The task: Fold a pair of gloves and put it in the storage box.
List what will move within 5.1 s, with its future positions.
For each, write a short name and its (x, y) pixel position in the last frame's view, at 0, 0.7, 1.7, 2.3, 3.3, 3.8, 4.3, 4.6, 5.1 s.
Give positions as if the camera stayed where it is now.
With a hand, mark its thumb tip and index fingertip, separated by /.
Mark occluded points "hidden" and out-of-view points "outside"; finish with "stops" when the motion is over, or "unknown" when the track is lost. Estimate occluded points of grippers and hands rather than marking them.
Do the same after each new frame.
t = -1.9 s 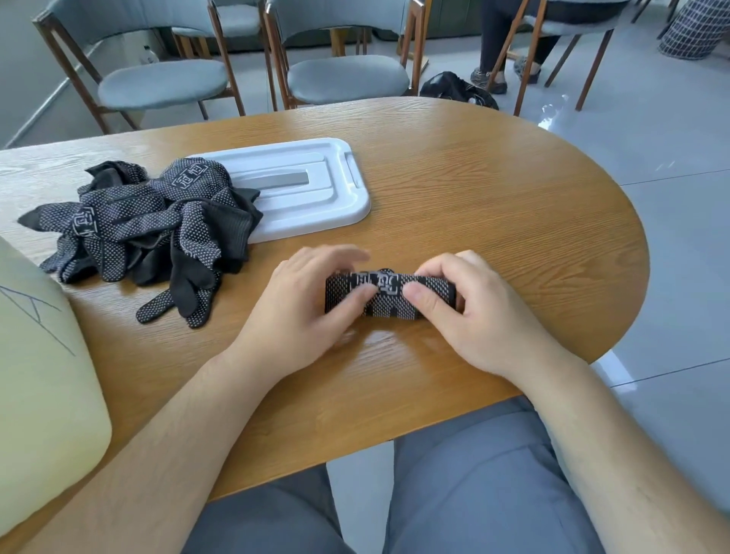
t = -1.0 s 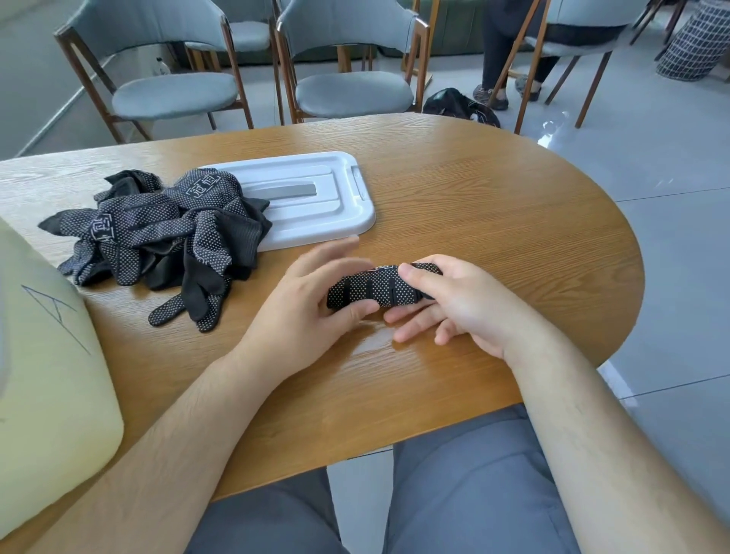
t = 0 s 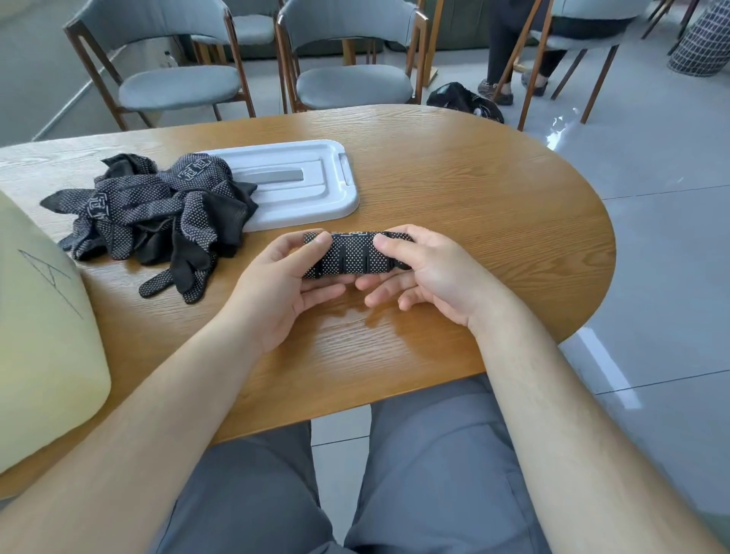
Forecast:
rolled pair of black dotted gloves: (356, 254) (246, 194) outside outside outside stops
black dotted work glove: (197, 172) (197, 172) (197, 172) (197, 172) (197, 172) (197, 172) (213, 182) (221, 159) (287, 190)
left hand: (326, 233)/(329, 233) (206, 180)/(190, 179) outside outside (192, 189)/(163, 173) (230, 199)/(211, 210) (211, 201)/(202, 209) (211, 204)/(199, 211) (265, 206)/(260, 203)
right hand: (374, 234)/(369, 247) (257, 169)/(257, 177) outside outside (236, 214)/(231, 192) (267, 215)/(267, 202) (222, 189)/(230, 181) (238, 147)/(246, 155) (309, 200)/(307, 202)

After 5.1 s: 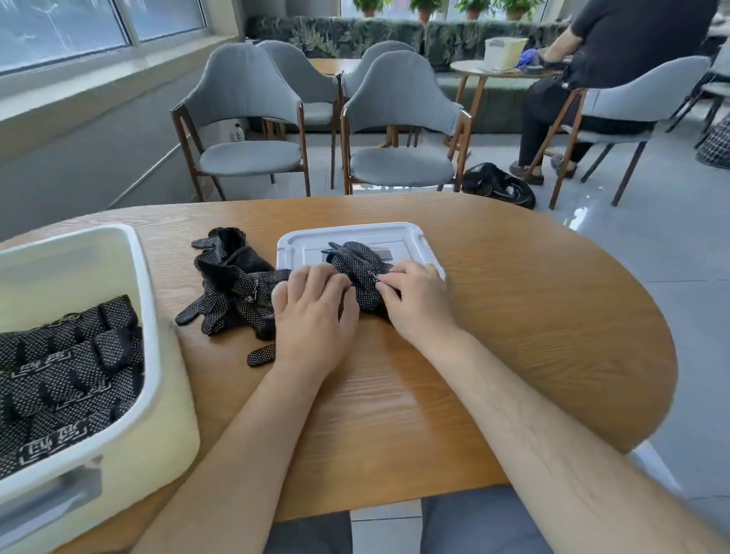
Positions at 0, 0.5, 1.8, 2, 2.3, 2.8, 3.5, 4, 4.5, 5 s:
black dotted work glove: (362, 271) (415, 262) (442, 362) (443, 373) (443, 373) (443, 373) (443, 373) (443, 373) (443, 373) (445, 407)
black dotted work glove: (334, 290) (334, 290) (361, 266) (364, 275) (353, 266) (379, 257) (463, 259) (455, 326) (448, 354) (447, 353)
left hand: (348, 288)/(342, 284) (407, 272)/(403, 263) (390, 292)/(380, 287) (345, 259)/(328, 259) (346, 262)/(343, 253) (394, 265)/(377, 237) (456, 210)/(452, 217) (443, 317)/(450, 313) (426, 403)/(425, 388) (433, 406)/(424, 396)
right hand: (379, 282)/(376, 282) (441, 249)/(425, 254) (437, 294)/(434, 292) (376, 269)/(371, 258) (359, 265)/(353, 270) (411, 253)/(390, 233) (494, 214)/(490, 221) (478, 323)/(477, 317) (463, 421)/(457, 400) (468, 439)/(459, 404)

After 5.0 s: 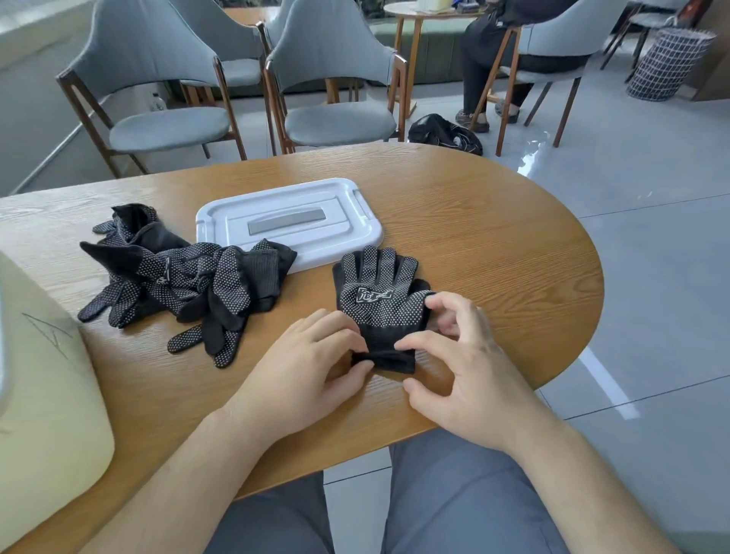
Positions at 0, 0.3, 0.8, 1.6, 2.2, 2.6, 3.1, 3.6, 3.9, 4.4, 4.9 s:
black dotted work glove: (384, 361) (392, 264) (398, 244) (383, 224) hidden hidden hidden hidden hidden hidden hidden
black dotted work glove: (382, 306) (392, 267) (399, 237) (384, 215) (389, 318) (395, 308) stops
left hand: (370, 362)/(362, 353) (387, 260)/(364, 258) (396, 184)/(377, 193) (369, 248)/(369, 238) (393, 379)/(378, 372) (421, 345)/(419, 334) (420, 346)/(418, 334) (415, 347)/(415, 324) stops
right hand: (407, 388)/(397, 355) (411, 262)/(410, 268) (419, 187)/(428, 204) (403, 241)/(397, 226) (429, 355)/(418, 347) (426, 287)/(431, 290) (424, 289)/(426, 286) (416, 269)/(414, 260) (406, 254)/(407, 257) (376, 255)/(380, 254) (372, 254)/(372, 250)

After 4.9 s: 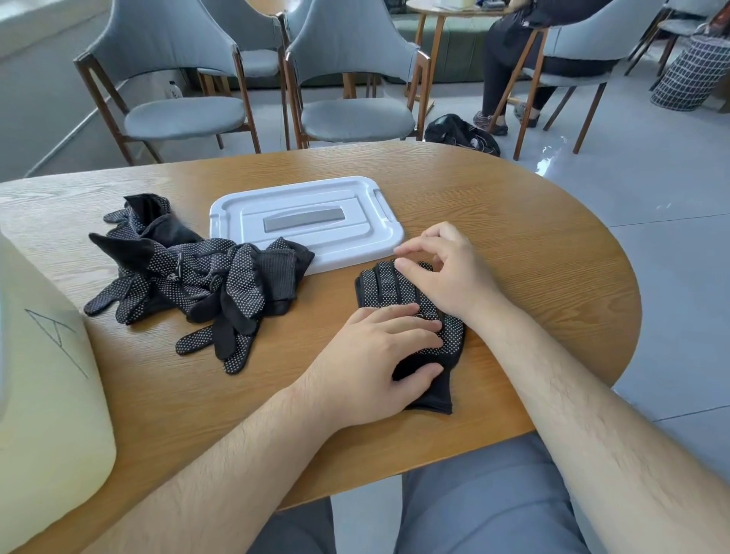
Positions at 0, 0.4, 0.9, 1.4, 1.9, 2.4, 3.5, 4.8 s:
left hand: (435, 365)/(438, 343) (434, 364)/(435, 344) (433, 365)/(436, 345) (431, 371)/(437, 353) (441, 378)/(436, 360) (439, 401)/(425, 394) (432, 364)/(425, 347) (405, 331)/(386, 296)
right hand: (394, 260)/(394, 255) (374, 263)/(375, 267) (355, 279)/(360, 282) (354, 279)/(360, 279) (350, 276)/(348, 264) (352, 261)/(360, 259) (389, 240)/(396, 230) (396, 263)/(400, 249)

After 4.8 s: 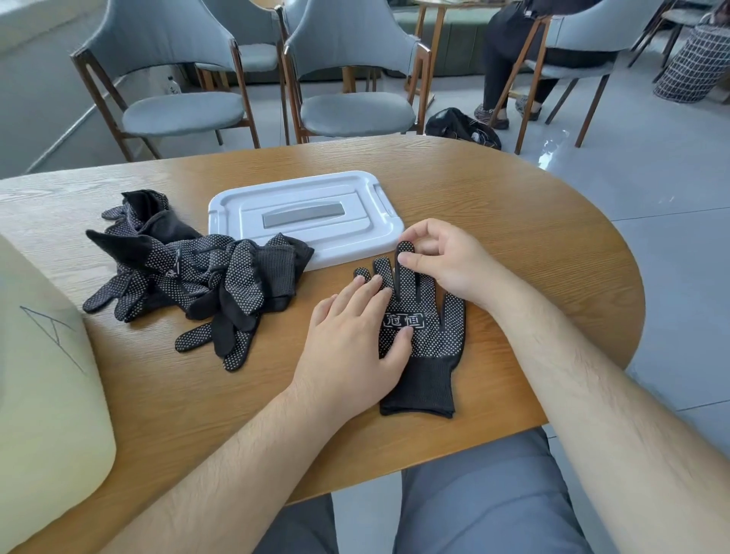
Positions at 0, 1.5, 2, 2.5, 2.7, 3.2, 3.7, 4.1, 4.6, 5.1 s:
left hand: (406, 326)/(387, 291) (427, 342)/(419, 301) (432, 358)/(440, 330) (433, 360)/(440, 331) (434, 362)/(441, 333) (433, 364)/(441, 334) (432, 363)/(440, 336) (431, 363)/(441, 334) (425, 361)/(432, 330) (428, 364)/(431, 333)
right hand: (397, 258)/(400, 243) (412, 263)/(418, 244) (452, 274)/(446, 275) (451, 293)/(448, 284) (449, 300)/(448, 282) (393, 278)/(423, 245) (373, 256)/(413, 243) (373, 245)/(410, 236) (452, 261)/(456, 252) (457, 274)/(465, 261)

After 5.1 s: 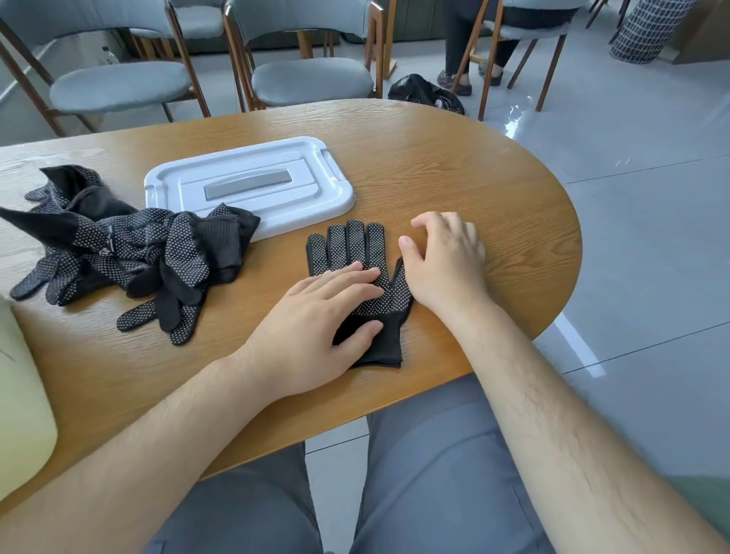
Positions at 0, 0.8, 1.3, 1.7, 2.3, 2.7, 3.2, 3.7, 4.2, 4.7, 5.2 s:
black dotted work glove: (365, 291) (357, 287) (355, 281) (356, 279) (359, 277) (361, 287) (362, 287) (360, 286) (365, 284) (364, 277) (353, 276)
left hand: (376, 321)/(381, 293) (359, 356)/(357, 336) (361, 316)/(354, 292) (343, 289)/(348, 274) (353, 316)/(351, 286) (350, 288)/(342, 274) (357, 316)/(346, 277) (356, 301)/(343, 281) (367, 277)/(357, 251) (364, 287)/(354, 264) (326, 277)/(303, 276)
right hand: (406, 234)/(415, 221) (366, 366)/(367, 313) (381, 301)/(378, 306) (378, 292)/(370, 279) (385, 308)/(371, 286) (384, 290)/(379, 270) (382, 311)/(378, 282) (381, 296)/(379, 284) (373, 259)/(390, 278) (375, 243)/(395, 269) (369, 249)/(380, 265)

